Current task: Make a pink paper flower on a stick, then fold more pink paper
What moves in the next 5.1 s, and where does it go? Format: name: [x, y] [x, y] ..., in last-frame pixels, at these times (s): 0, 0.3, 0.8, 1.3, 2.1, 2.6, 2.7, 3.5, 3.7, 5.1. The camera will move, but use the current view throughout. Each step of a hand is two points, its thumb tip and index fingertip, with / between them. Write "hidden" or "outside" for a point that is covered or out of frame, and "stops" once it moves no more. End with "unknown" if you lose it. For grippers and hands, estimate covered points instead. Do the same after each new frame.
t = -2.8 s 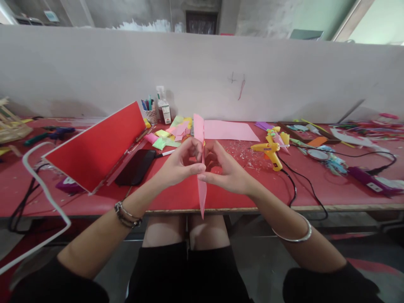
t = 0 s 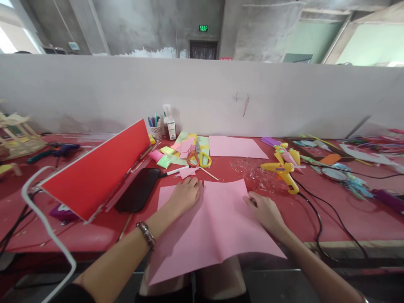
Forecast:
pink paper sheet, folded: [211, 223] [209, 224] [206, 216] [199, 218] [187, 222] [190, 219] [190, 219] [192, 218] [191, 217] [183, 189]
pink paper half sheet: hidden hidden hidden hidden [242, 214] [244, 211] [245, 211] [265, 215] [247, 192] [230, 146]
left hand: [198, 190]/[200, 183] [202, 201]/[205, 189] [203, 198]/[206, 186] [203, 199]/[205, 186] [207, 202]/[206, 185] [210, 206]/[209, 190] [212, 216]/[213, 199] [212, 223]/[214, 203] [211, 223]/[214, 203] [164, 190]/[175, 179]
right hand: [245, 197]/[252, 208] [248, 193]/[253, 201] [250, 204]/[250, 198] [249, 207]/[248, 200] [259, 217]/[255, 207] [263, 212]/[260, 203] [264, 209]/[261, 201] [287, 218]/[279, 217] [273, 194]/[262, 193] [224, 163]/[220, 164]

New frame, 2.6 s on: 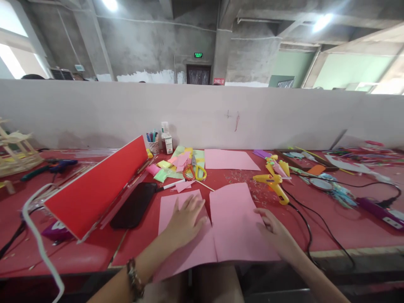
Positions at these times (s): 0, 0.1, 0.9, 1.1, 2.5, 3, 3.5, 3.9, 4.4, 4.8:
pink paper sheet, folded: [186, 234] [186, 233] [187, 233] [187, 232] [179, 202] [213, 181] [209, 184] stops
pink paper half sheet: [240, 224] [241, 224] [261, 227] [242, 204] [224, 158] stops
left hand: [206, 219]/[205, 203] [208, 230]/[208, 212] [208, 237]/[210, 216] [207, 237]/[209, 216] [161, 204]/[172, 193] [207, 179]/[207, 187] [204, 185]/[200, 175] [215, 199]/[215, 203] [213, 196]/[208, 207] [212, 195]/[210, 205]
right hand: [256, 223]/[253, 215] [257, 220]/[254, 213] [278, 229]/[272, 228] [263, 205]/[253, 204] [218, 176]/[215, 177] [215, 187]/[209, 178] [212, 186]/[210, 181] [212, 184]/[212, 184] stops

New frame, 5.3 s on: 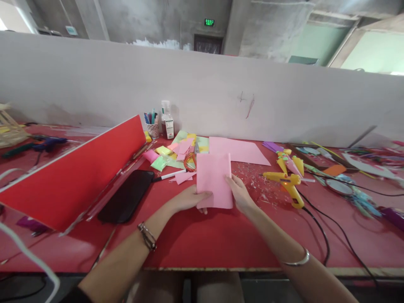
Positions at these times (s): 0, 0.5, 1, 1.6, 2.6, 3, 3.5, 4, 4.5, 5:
pink paper sheet, folded: [214, 180] [215, 179] [215, 180] [214, 180] [212, 178] [211, 179] [207, 184] [204, 180] [202, 178] [198, 174]
left hand: [218, 194]/[211, 204] [215, 196]/[210, 204] [215, 195]/[207, 206] [219, 193]/[208, 208] [214, 190]/[204, 205] [211, 190]/[210, 194] [206, 181]/[207, 180] [201, 177]/[203, 177] [199, 175]/[200, 174] [196, 171]/[197, 171]
right hand: [223, 175]/[219, 179] [221, 176]/[219, 177] [221, 175]/[219, 179] [221, 175]/[220, 180] [225, 173]/[224, 188] [225, 174]/[224, 189] [220, 179]/[216, 195] [220, 181]/[218, 197] [218, 183]/[223, 197] [218, 182]/[226, 193]

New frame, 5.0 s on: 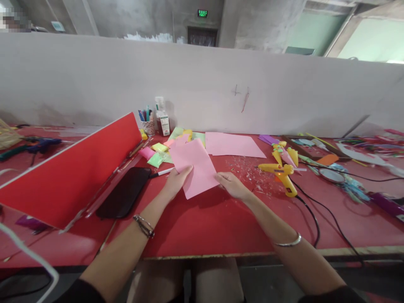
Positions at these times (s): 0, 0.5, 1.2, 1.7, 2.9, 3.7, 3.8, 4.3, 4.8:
pink paper sheet, folded: [194, 168] [193, 166] [196, 161] [202, 163] [206, 175] [208, 185] [209, 188] [210, 191] [210, 193]
left hand: [192, 166]/[193, 166] [195, 167]/[196, 166] [204, 180]/[200, 188] [207, 182]/[207, 192] [206, 183]/[208, 180] [203, 180]/[206, 178] [205, 182]/[207, 181] [207, 185]/[210, 186] [208, 188]/[209, 188]
right hand: [213, 175]/[221, 185] [215, 171]/[219, 180] [215, 171]/[215, 175] [215, 168]/[214, 176] [213, 171]/[216, 178] [214, 172]/[215, 180] [214, 170]/[214, 179] [216, 169]/[216, 175] [220, 165]/[221, 175]

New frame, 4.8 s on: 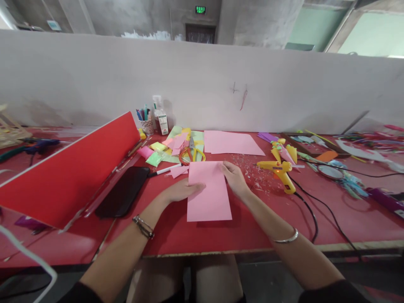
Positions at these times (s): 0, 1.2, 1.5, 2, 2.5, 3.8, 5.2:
pink paper sheet, folded: [208, 191] [204, 190] [203, 201] [196, 209] [195, 214] [205, 209] [199, 216]
left hand: [206, 186]/[208, 187] [197, 171]/[196, 156] [200, 181]/[198, 185] [199, 185]/[197, 185] [196, 188]/[194, 189] [179, 185]/[179, 198] [190, 195]/[189, 197]
right hand: [218, 163]/[220, 173] [211, 174]/[213, 182] [207, 182]/[205, 188] [204, 186]/[201, 191] [201, 189]/[202, 193] [214, 187]/[218, 191] [203, 198]/[206, 204]

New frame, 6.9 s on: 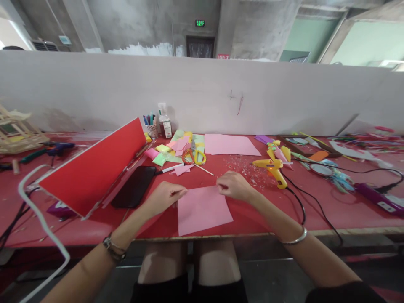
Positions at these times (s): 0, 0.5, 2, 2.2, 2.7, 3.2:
pink paper sheet, folded: [203, 210] [200, 206] [209, 214] [202, 211] [199, 205] [192, 207]
left hand: [188, 190]/[175, 201] [189, 188]/[185, 195] [198, 191]/[187, 204] [192, 190]/[179, 200] [187, 185]/[175, 196] [200, 187]/[196, 193]
right hand: [222, 187]/[224, 192] [207, 190]/[208, 194] [204, 193]/[205, 198] [213, 192]/[213, 196] [224, 181]/[219, 187] [203, 189]/[209, 197]

